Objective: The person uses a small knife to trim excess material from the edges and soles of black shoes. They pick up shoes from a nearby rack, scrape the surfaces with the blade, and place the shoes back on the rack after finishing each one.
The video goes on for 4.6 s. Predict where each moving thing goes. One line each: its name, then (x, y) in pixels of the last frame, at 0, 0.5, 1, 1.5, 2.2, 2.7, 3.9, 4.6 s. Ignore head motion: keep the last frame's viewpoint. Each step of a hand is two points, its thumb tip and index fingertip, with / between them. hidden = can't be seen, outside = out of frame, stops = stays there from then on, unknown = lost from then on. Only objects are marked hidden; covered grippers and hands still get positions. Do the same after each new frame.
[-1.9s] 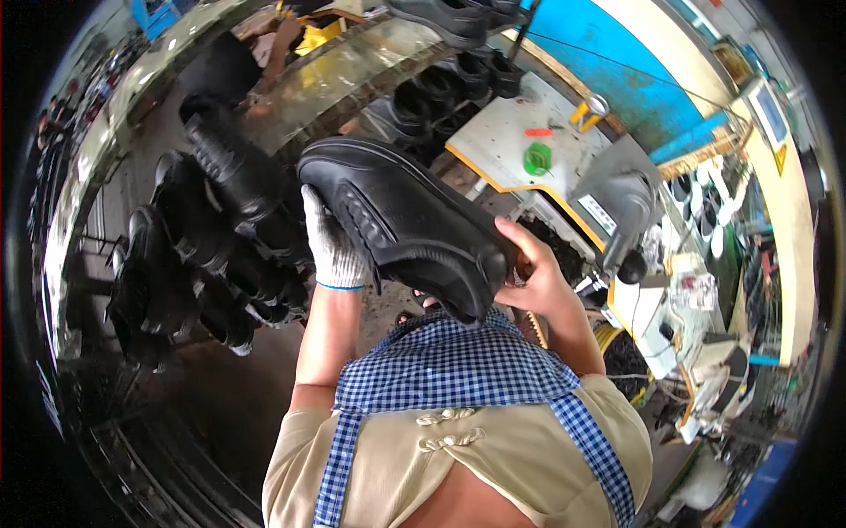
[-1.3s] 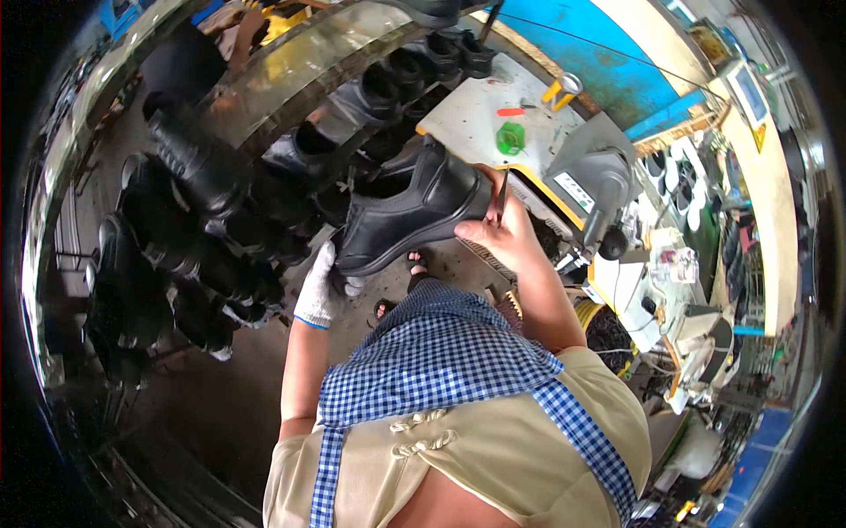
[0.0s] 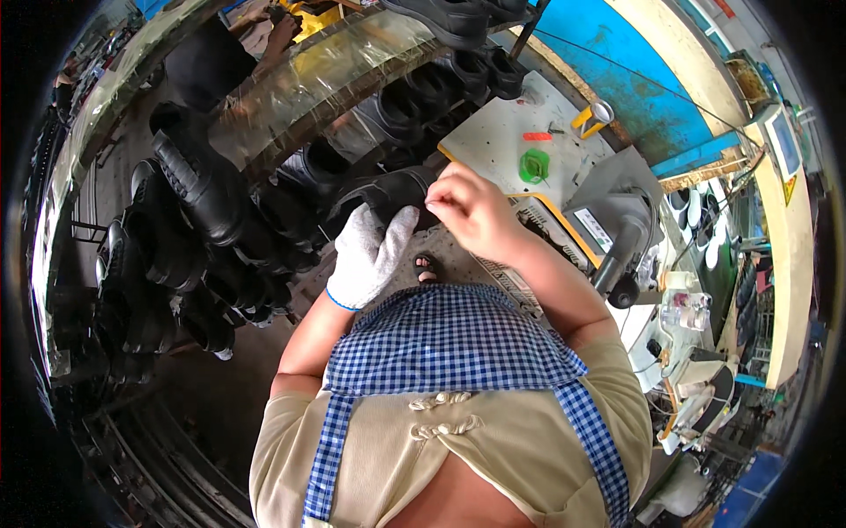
black leather shoe: (383, 198) (418, 204) (418, 123) (342, 62) stops
black leather shoe: (502, 73) (502, 73) (502, 73) (502, 73) (501, 66) (528, 107) (423, 286) (434, 236)
small knife with yellow handle: hidden (496, 207) (489, 214) (419, 146) hidden hidden (483, 197) hidden
left hand: (405, 213)/(404, 194) (441, 239)/(438, 223) (476, 233)/(476, 192) (368, 244)/(360, 222) (412, 245)/(412, 233) (430, 228)/(431, 222) (447, 266)/(444, 206) (407, 203)/(402, 160)
right hand: (432, 213)/(434, 196) (471, 222)/(461, 188) (485, 179)/(453, 164) (415, 103)/(387, 123) (506, 97)/(513, 74) (520, 132)/(533, 143) (481, 245)/(486, 237) (499, 231)/(509, 225)

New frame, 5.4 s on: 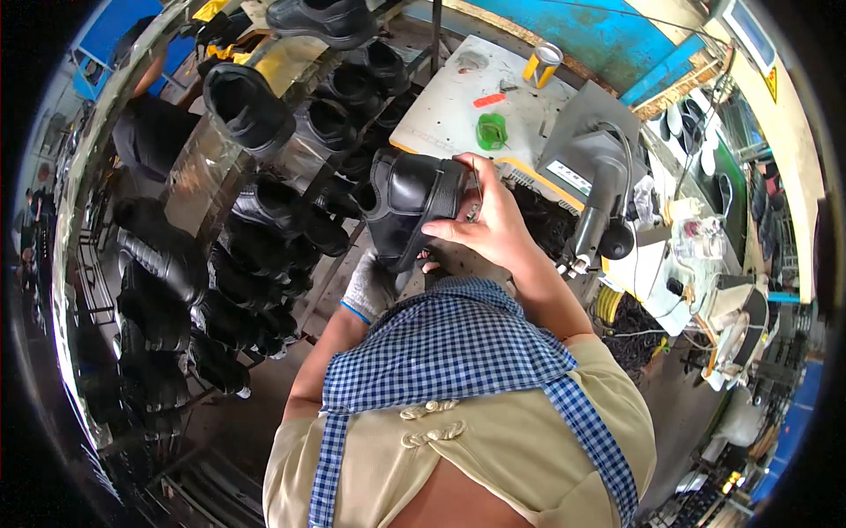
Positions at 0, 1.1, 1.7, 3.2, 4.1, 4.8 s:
black leather shoe: (410, 205) (364, 223) (358, 223) (337, 210) (319, 216) (318, 212)
small knife with yellow handle: hidden (397, 180) (458, 169) (423, 205) (380, 199) (372, 190)
left hand: (386, 245)/(410, 234) (349, 224)/(371, 205) (337, 228)/(358, 211) (356, 216)/(367, 201) (353, 217)/(349, 196) (350, 206)/(343, 188)
right hand: (426, 229)/(461, 157) (404, 212)/(389, 194) (424, 180)/(423, 179) (446, 233)/(417, 202) (407, 236)/(381, 196) (393, 221)/(376, 188)

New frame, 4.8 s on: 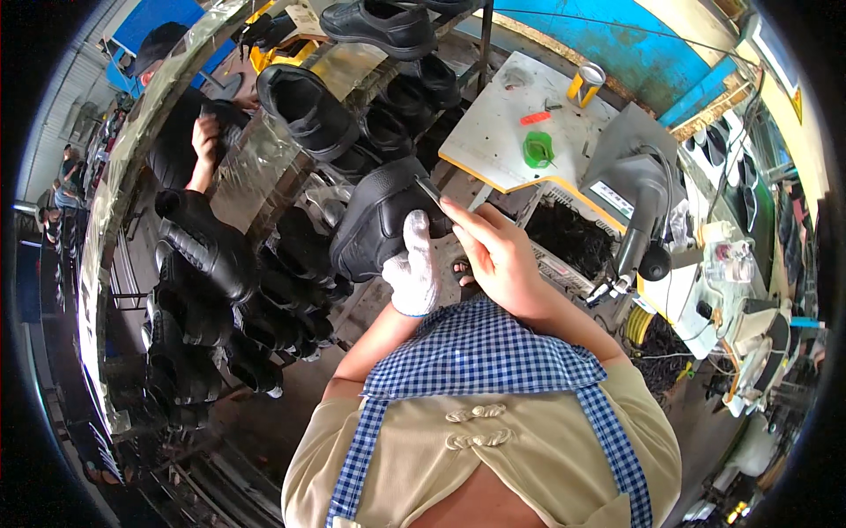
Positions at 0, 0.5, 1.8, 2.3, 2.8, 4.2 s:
black leather shoe: (383, 218) (379, 217) (441, 218) (453, 218) (497, 83) (463, 65)
small knife with yellow handle: (440, 201) (440, 203) (517, 153) hidden hidden hidden
left hand: (416, 215)/(408, 197) (418, 219)/(407, 199) (427, 220)/(442, 208) (473, 259)/(482, 247) (441, 217)/(445, 211) (431, 260)/(431, 256)
right hand: (457, 233)/(445, 199) (462, 239)/(446, 203) (487, 172)/(487, 171) (489, 273)/(485, 217) (501, 126)/(531, 108) (475, 91)/(491, 77)

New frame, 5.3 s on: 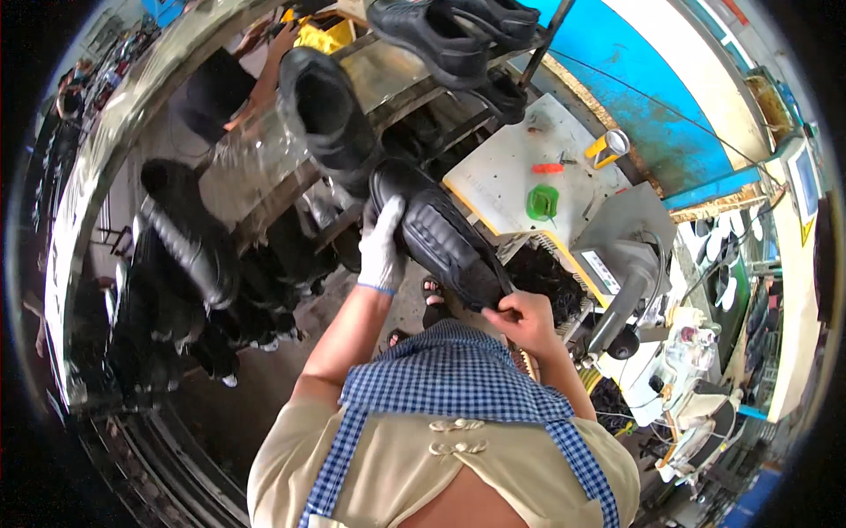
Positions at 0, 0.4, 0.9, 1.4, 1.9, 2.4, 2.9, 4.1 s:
black leather shoe: (439, 235) (420, 302) (397, 290) (461, 263) (459, 250) (436, 283) (411, 282) (407, 297)
small knife with yellow handle: (505, 288) (512, 287) (522, 287) (535, 286) (537, 253) (497, 270) (447, 313) (446, 346)
left hand: (396, 203)/(388, 188) (419, 292)/(418, 224) (297, 234)/(344, 209) (397, 269)/(419, 268) (389, 253)/(401, 253) (446, 295)/(461, 270) (449, 314)/(459, 287) (446, 327)/(457, 303)
right hand: (488, 315)/(502, 311) (492, 287)/(496, 269) (468, 363)/(505, 302) (483, 302)/(526, 246) (492, 265)/(515, 229) (475, 279)/(473, 253) (469, 298)/(478, 295) (481, 323)/(482, 314)

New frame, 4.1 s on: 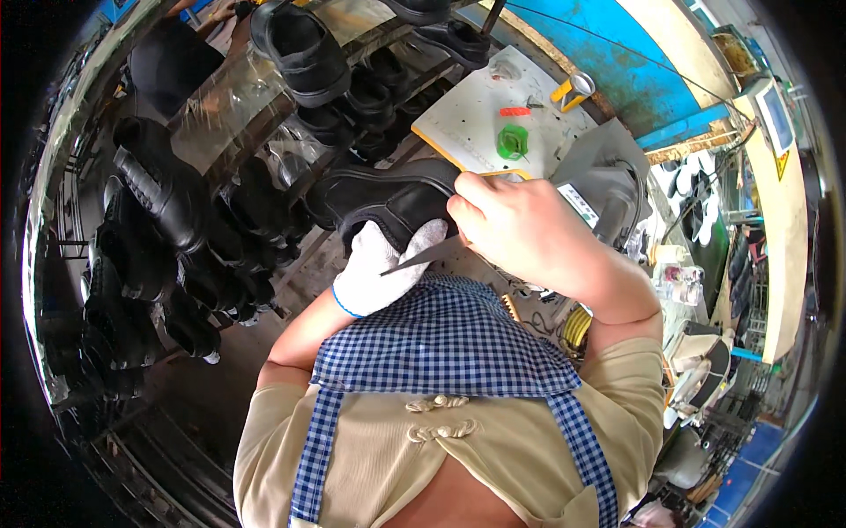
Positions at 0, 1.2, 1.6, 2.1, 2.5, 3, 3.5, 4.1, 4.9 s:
black leather shoe: (390, 202) (377, 203) (388, 210) (409, 205) (383, 202) (394, 211) (419, 204) (450, 207) (460, 172)
small knife with yellow handle: (436, 252) (428, 248) (468, 220) (473, 241) (437, 246) (455, 254) (495, 252) (527, 222) (561, 189)
left hand: (434, 235)/(443, 208) (432, 246)/(445, 224) (428, 249)/(436, 227) (426, 225)/(436, 201) (426, 245)/(442, 225) (436, 253)/(444, 233) (411, 214)/(422, 197) (435, 159)/(452, 168) (370, 183)/(361, 150)
right hand: (470, 225)/(470, 211) (468, 224)/(470, 213) (470, 223)/(478, 209) (474, 220)/(474, 208) (470, 231)/(473, 220) (469, 245)/(477, 222) (490, 254)/(501, 243) (466, 230)/(476, 145) (529, 199)/(546, 146)

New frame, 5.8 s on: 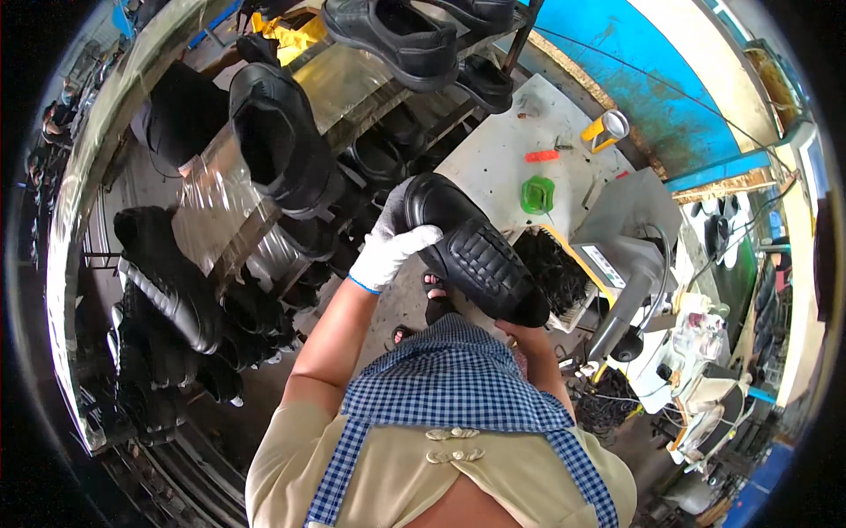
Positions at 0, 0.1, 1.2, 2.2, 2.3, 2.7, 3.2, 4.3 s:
black leather shoe: (473, 248) (478, 244) (445, 110) stops
black leather shoe: (403, 132) (403, 132) (402, 131) (353, 412) (347, 427) (309, 410) (344, 453) (350, 453)
small knife with yellow handle: hidden hidden hidden (459, 320) (444, 324) (456, 326) (407, 351) (425, 342)
left hand: (437, 231)/(419, 181) (438, 222)/(422, 179) (392, 301)/(391, 286) (393, 340)/(375, 268) (391, 352)/(376, 280) (317, 320)/(299, 250) (390, 367)/(377, 297) (399, 368)/(387, 301)
right hand: (493, 324)/(506, 288) (499, 317)/(510, 286) (411, 150)/(417, 134) (471, 336)/(468, 324) (454, 336)/(443, 325) (445, 331)/(441, 307) (454, 360)/(413, 358) (478, 356)/(439, 351)

